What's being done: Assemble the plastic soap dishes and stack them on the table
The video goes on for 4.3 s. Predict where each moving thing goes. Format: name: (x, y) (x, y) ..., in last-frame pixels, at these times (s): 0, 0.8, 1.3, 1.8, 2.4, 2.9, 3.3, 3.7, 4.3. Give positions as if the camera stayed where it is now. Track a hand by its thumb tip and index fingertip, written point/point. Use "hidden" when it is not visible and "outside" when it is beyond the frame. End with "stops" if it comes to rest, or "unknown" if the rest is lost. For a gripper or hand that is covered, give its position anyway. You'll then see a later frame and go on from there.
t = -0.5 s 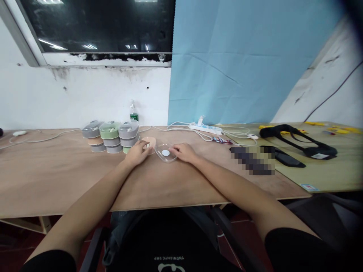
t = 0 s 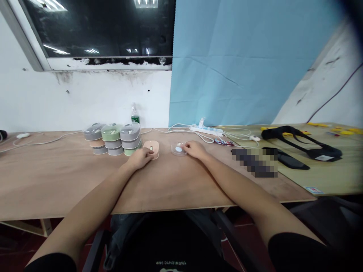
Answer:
clear plastic soap dish lid: (179, 149) (174, 148) (164, 140) stops
peach soap dish base: (151, 149) (153, 148) (155, 150) (155, 147) (155, 136) (153, 137) (156, 139) (153, 137) (169, 137)
pale yellow soap dish insert: hidden hidden hidden hidden (158, 141) (182, 124) (184, 137) (188, 137) (188, 137)
left hand: (153, 156)/(154, 154) (153, 152)/(154, 148) (155, 155)/(155, 151) (155, 154)/(155, 150) (154, 146)/(155, 147) (152, 146)/(152, 151) (154, 149)/(153, 153) (151, 146)/(153, 151) (157, 156)/(158, 154)
right hand: (181, 147)/(185, 150) (175, 155)/(175, 150) (171, 145)/(170, 140) (169, 146)/(168, 140) (157, 151)/(157, 151) (184, 135)/(182, 135) (188, 141)/(188, 140) (157, 152)/(157, 144) (173, 138)/(169, 134)

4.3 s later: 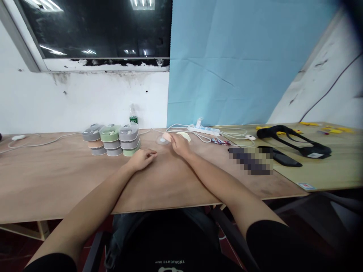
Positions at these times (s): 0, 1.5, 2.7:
peach soap dish base: (167, 137) (175, 135) (172, 136)
right hand: (172, 138)/(168, 134) (179, 141)/(178, 141) (178, 143)/(181, 140)

